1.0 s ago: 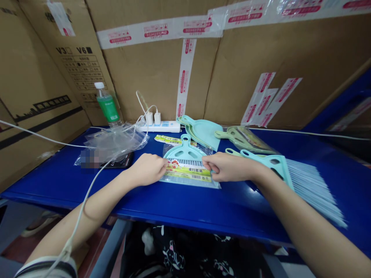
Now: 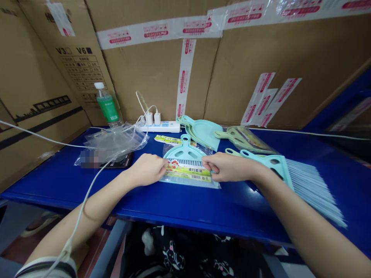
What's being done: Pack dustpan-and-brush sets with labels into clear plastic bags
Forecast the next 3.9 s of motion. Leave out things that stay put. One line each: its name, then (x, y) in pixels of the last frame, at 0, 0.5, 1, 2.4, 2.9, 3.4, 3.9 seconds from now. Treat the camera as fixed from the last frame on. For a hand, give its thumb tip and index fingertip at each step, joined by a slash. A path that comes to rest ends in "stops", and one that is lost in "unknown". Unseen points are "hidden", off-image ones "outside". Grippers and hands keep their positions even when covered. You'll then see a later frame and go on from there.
bagged blue dustpan-and-brush set: (187, 164) (187, 164) (187, 164) (182, 153) (222, 130) (236, 134) (250, 137)
left hand: (164, 167)/(159, 173) (163, 167)/(159, 173) (163, 167)/(159, 173) (167, 176)/(173, 181) (169, 180)/(180, 183) (169, 180)/(177, 183) (173, 172)/(177, 173)
right hand: (220, 176)/(211, 171) (220, 177)/(212, 172) (220, 176)/(211, 171) (193, 146)/(195, 140) (236, 120)/(241, 110) unknown

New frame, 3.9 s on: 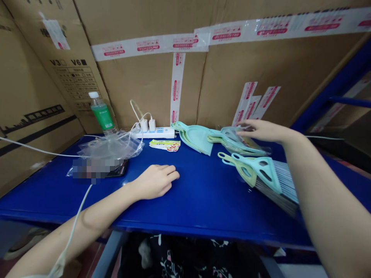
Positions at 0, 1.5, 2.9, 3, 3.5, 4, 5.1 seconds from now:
light blue dustpan: (198, 138) (190, 176) (189, 192) (190, 192) (191, 190) (190, 190) (180, 192)
light blue hand brush: (269, 171) (241, 164) (183, 196) (183, 196) (185, 195) (185, 194) (175, 190)
left hand: (168, 179)/(173, 180) (189, 195)/(196, 193) (168, 159)/(165, 175) (168, 161)/(166, 173) (172, 174)/(167, 177) (172, 177)/(166, 177) (166, 184)/(156, 184)
right hand: (235, 134)/(233, 131) (194, 158)/(180, 149) (167, 185)/(162, 163) (166, 185)/(163, 161) (168, 189)/(162, 160) (169, 192)/(161, 164) (181, 145)/(179, 148)

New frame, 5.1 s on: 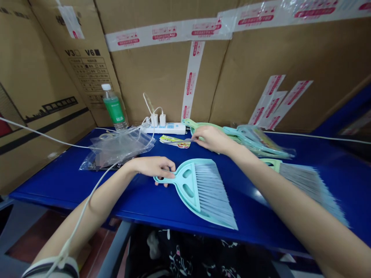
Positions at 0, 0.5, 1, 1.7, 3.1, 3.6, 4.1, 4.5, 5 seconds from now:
light blue dustpan: (200, 190) (202, 189) (202, 189) (202, 190) (202, 190) (203, 190) (205, 195) (206, 179) (202, 177)
light blue hand brush: (196, 188) (197, 187) (197, 188) (197, 188) (197, 188) (198, 188) (199, 192) (201, 176) (197, 174)
yellow-green paper label: (177, 141) (213, 185) (213, 188) (212, 189) (214, 189) (214, 189) (217, 196) (218, 178) (213, 176)
left hand: (180, 180)/(169, 179) (182, 180)/(169, 182) (183, 180)/(170, 182) (182, 180)/(170, 183) (181, 180)/(170, 183) (181, 180)/(170, 182) (185, 180)/(172, 183) (186, 168)/(173, 173) (174, 159)/(170, 163)
right hand: (195, 140)/(192, 144) (225, 194)/(206, 186) (210, 208)/(197, 165) (210, 198)/(201, 161) (251, 157)/(233, 157) (241, 159)/(229, 156) (202, 160)/(205, 168) (207, 150)/(207, 156) (208, 164)/(209, 153)

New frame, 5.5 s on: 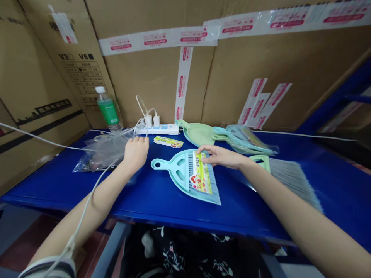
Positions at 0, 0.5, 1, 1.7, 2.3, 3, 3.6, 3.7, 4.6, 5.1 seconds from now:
light blue dustpan: (192, 175) (196, 173) (208, 157) (214, 150) (211, 163) (202, 168) (189, 175) (187, 170) (188, 173) (185, 171)
light blue hand brush: (187, 172) (192, 170) (204, 154) (211, 147) (206, 160) (197, 165) (184, 172) (183, 168) (184, 170) (182, 167)
yellow-green paper label: (201, 173) (207, 171) (220, 156) (228, 150) (223, 161) (213, 166) (199, 172) (196, 168) (199, 171) (195, 168)
clear plastic bag: (115, 147) (117, 147) (136, 150) (154, 160) (152, 170) (155, 169) (153, 168) (158, 168) (166, 171) (164, 171)
left hand: (142, 148)/(145, 144) (144, 150)/(146, 151) (157, 164)/(160, 167) (177, 198)/(179, 203) (159, 172)/(168, 170) (165, 169)/(172, 169) (166, 167)/(173, 166) (168, 167)/(175, 166) (151, 156)/(150, 160) (147, 156)/(152, 158)
right hand: (198, 163)/(197, 156) (203, 160)/(199, 153) (219, 144)/(216, 137) (227, 138)/(228, 130) (220, 150)/(219, 142) (212, 153)/(211, 145) (198, 160)/(197, 152) stops

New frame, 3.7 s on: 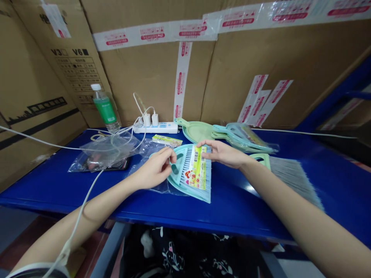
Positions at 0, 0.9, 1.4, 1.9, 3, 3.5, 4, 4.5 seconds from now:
light blue dustpan: (187, 170) (187, 173) (184, 170) (182, 171) (169, 169) (169, 170) (174, 172) (179, 169)
light blue hand brush: (183, 168) (183, 170) (181, 166) (179, 167) (166, 165) (166, 166) (171, 167) (176, 165)
yellow-green paper label: (196, 168) (199, 171) (195, 168) (193, 168) (176, 169) (176, 170) (178, 173) (181, 171)
clear plastic bag: (157, 168) (165, 171) (163, 170) (163, 170) (170, 172) (175, 176) (180, 180) (183, 180)
left hand: (167, 167)/(174, 166) (149, 155)/(148, 160) (145, 156)/(151, 158) (146, 156)/(152, 155) (134, 150)/(138, 148) (137, 147)/(140, 145) (152, 151)/(149, 152) (160, 154)/(160, 155)
right hand: (198, 157)/(197, 149) (198, 158)/(196, 151) (196, 158)/(195, 150) (198, 146)/(191, 148) (199, 154)/(197, 149) (198, 159)/(198, 160) (213, 165)/(215, 168) (203, 173)/(210, 168)

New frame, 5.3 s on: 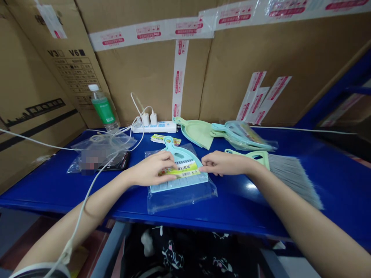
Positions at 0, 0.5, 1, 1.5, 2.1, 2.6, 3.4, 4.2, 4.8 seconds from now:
light blue dustpan: (177, 166) (177, 166) (178, 166) (184, 164) stops
light blue hand brush: (176, 161) (175, 162) (176, 161) (183, 160) stops
clear plastic bag: (180, 177) (179, 177) (180, 176) (184, 172) (185, 172) (185, 172) (186, 172) (186, 167) (185, 166)
left hand: (176, 178)/(178, 173) (171, 189)/(180, 190) (170, 189)/(179, 191) (170, 181)/(179, 184) (166, 181)/(170, 185) (167, 184)/(170, 186) (168, 191)/(169, 194) (172, 175)/(169, 175) (171, 171)/(168, 175)
right hand: (193, 174)/(212, 172) (198, 180)/(209, 174) (193, 159)/(193, 155) (203, 163)/(192, 143) (202, 163)/(188, 151) (199, 183)/(185, 160) (198, 185)/(183, 161) (200, 179)/(200, 182) (196, 176)/(199, 174)

